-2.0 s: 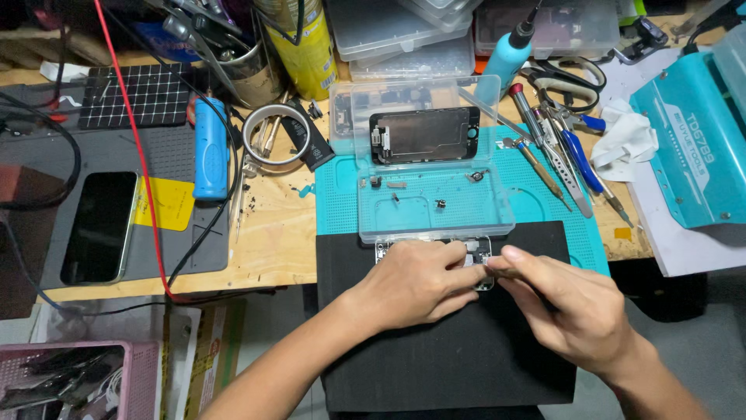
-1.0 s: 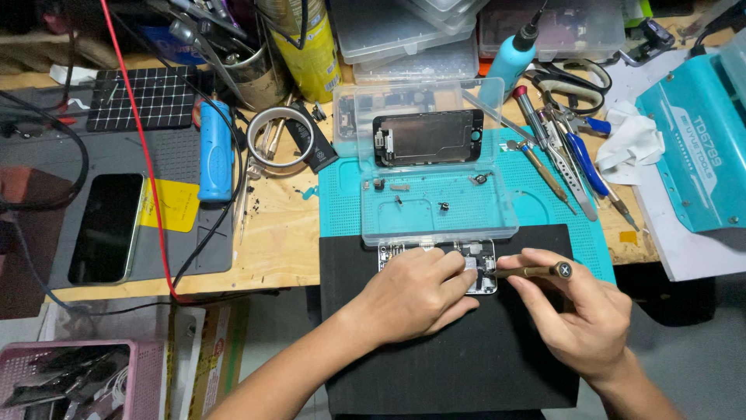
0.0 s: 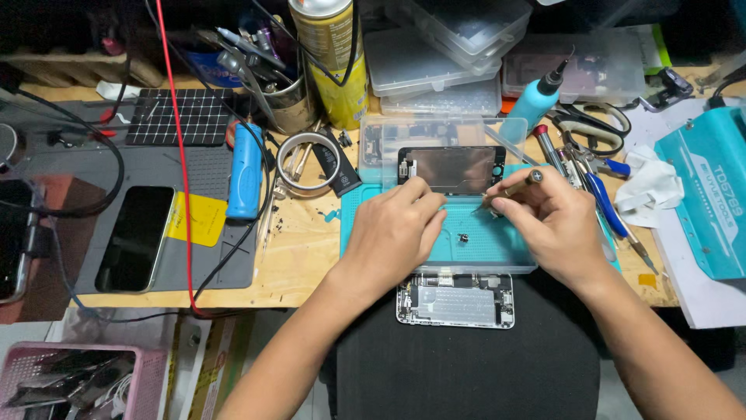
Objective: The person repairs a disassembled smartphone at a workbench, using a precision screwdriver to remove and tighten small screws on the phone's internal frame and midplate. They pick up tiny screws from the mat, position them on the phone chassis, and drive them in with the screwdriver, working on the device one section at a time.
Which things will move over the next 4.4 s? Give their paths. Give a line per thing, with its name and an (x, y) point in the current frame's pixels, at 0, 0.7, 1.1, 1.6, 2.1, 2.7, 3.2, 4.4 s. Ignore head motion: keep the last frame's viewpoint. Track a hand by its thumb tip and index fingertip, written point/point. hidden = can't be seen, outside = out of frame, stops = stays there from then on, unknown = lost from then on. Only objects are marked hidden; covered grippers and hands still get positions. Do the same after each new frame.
gold precision screwdriver: (511, 190) (615, 245) (632, 265) (632, 274) (602, 296) (573, 307) (561, 307) (538, 304)
left hand: (444, 215)/(440, 206) (491, 280)/(486, 261) (495, 292)/(488, 279) (494, 289)/(490, 279) (502, 293)/(495, 282) (476, 328)/(485, 314) (480, 323)/(490, 310) (484, 335)/(489, 316)
right hand: (499, 202)/(503, 185) (590, 254)/(624, 225) (600, 274)/(638, 246) (595, 282)/(637, 260) (576, 306)/(608, 270) (555, 316)/(606, 277) (549, 315)/(592, 276) (527, 311)/(555, 277)

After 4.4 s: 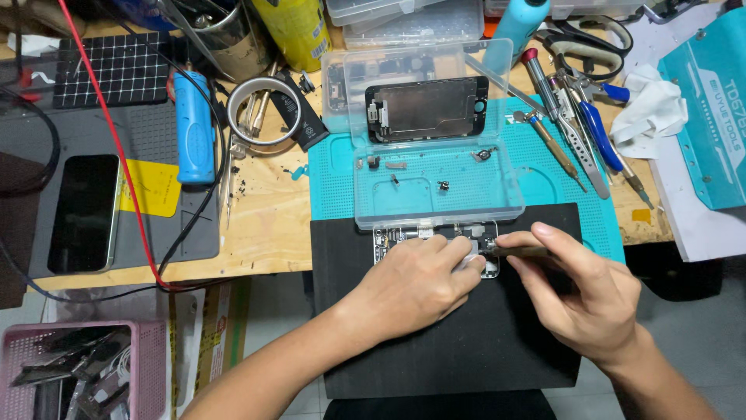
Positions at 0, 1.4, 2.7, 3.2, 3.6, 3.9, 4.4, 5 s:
gold precision screwdriver: (525, 251) (492, 250) (524, 174) (428, 150) (499, 124) (515, 137) (476, 146) (490, 148)
left hand: (469, 286)/(473, 267) (464, 277)/(469, 266) (457, 267)/(461, 255) (355, 168)/(352, 158) (366, 174)/(366, 156) (408, 174)/(409, 169) (409, 188)/(411, 181) (411, 183)/(414, 164)
right hand: (513, 259)/(541, 222) (495, 260)/(488, 225) (509, 185)/(513, 158) (422, 163)/(420, 143) (484, 135)/(491, 113) (504, 150)/(509, 130) (470, 161)/(468, 141) (485, 162)/(485, 142)

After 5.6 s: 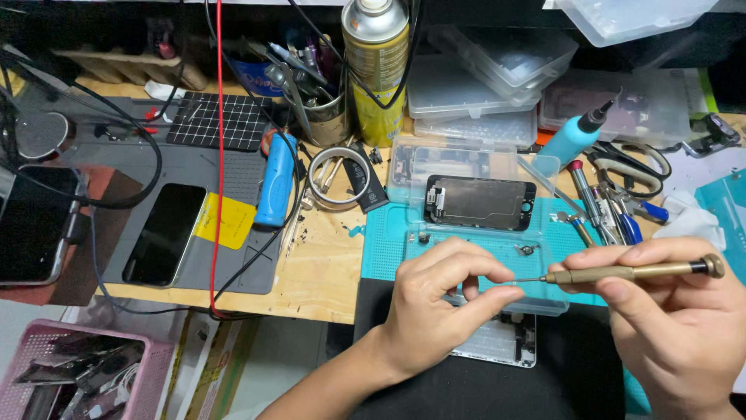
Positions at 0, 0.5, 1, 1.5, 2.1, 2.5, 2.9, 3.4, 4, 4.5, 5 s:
gold precision screwdriver: (626, 273) (623, 281) (629, 296) (618, 296) (615, 298) (599, 293) (605, 310) (578, 361) (573, 368) (576, 369) (559, 365)
left hand: (516, 295)/(503, 278) (512, 285)/(503, 278) (507, 280)/(503, 277) (505, 279)/(499, 279) (504, 283)/(496, 279) (506, 285)/(500, 280) (504, 340)/(509, 312) (494, 374)/(501, 361) (499, 372)/(511, 350) (493, 369)/(509, 352) (497, 369)/(508, 355)
right hand: (611, 281)/(633, 254) (601, 286)/(626, 267) (604, 301)/(638, 278) (592, 302)/(626, 279) (589, 302)/(622, 279) (579, 299)/(640, 243) (585, 319)/(653, 270) (566, 368)/(608, 324) (563, 375)/(602, 333) (563, 376)/(604, 338) (546, 376)/(575, 334)

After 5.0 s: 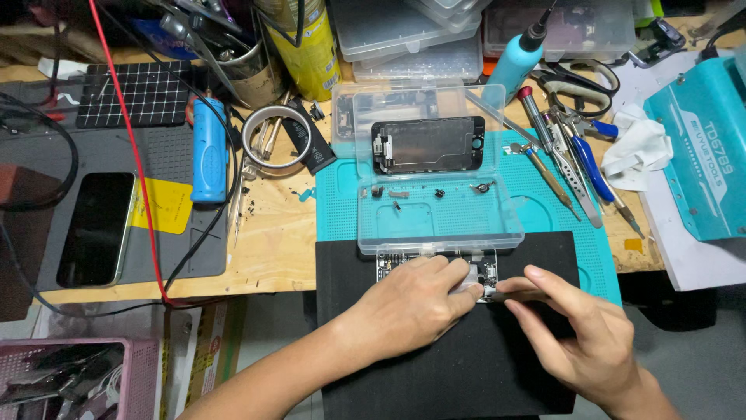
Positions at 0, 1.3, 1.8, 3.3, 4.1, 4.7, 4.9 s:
gold precision screwdriver: (520, 295) (504, 296) (504, 297) (509, 294) (573, 271) (538, 293) (521, 298)
right hand: (510, 307)/(531, 263) (503, 313)/(512, 273) (501, 300)/(503, 265) (516, 311)/(510, 272) (562, 281)/(617, 230) (535, 299)/(569, 253) (516, 305)/(537, 267)

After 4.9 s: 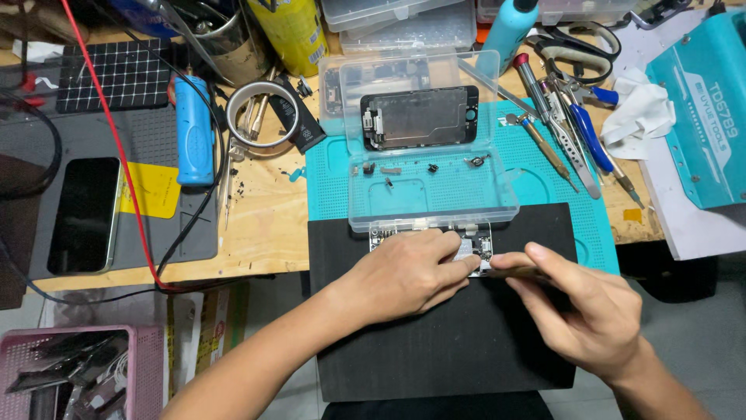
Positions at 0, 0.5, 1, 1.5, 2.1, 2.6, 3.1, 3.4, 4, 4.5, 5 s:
gold precision screwdriver: (516, 272) (511, 275) (499, 278) (479, 277) (497, 269) (498, 267) (499, 265) (486, 271) (495, 264) stops
left hand: (463, 286)/(473, 264) (463, 286)/(471, 262) (464, 285)/(471, 264) (465, 283)/(465, 268) (463, 284)/(476, 259) (462, 281)/(476, 260) (460, 282)/(475, 260) (462, 282)/(487, 254) (462, 283)/(475, 262) stops
right hand: (512, 280)/(532, 239) (509, 282)/(528, 247) (490, 285)/(511, 261) (491, 287)/(479, 265) (486, 280)/(501, 238) (488, 275)/(502, 236) (486, 276)/(502, 232) (488, 287)/(487, 248) (483, 276)/(501, 232) stops

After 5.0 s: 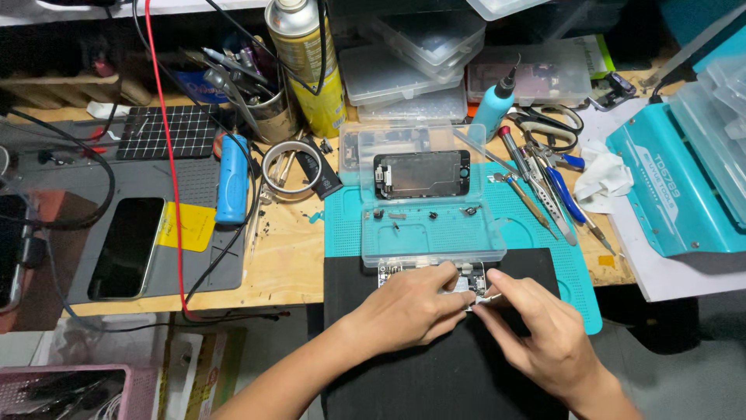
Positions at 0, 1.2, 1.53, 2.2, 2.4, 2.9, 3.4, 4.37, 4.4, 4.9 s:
gold precision screwdriver: (490, 297) (491, 300) (491, 302) (492, 300) (495, 300) (493, 301) (502, 302) (525, 275) stops
right hand: (480, 309)/(495, 266) (481, 312)/(493, 271) (482, 313)/(497, 275) (486, 314)/(495, 273) (486, 313)/(500, 271) (484, 322)/(500, 275) (491, 313)/(514, 272) (510, 285)/(545, 243) (510, 285)/(546, 244) (513, 287)/(547, 250)

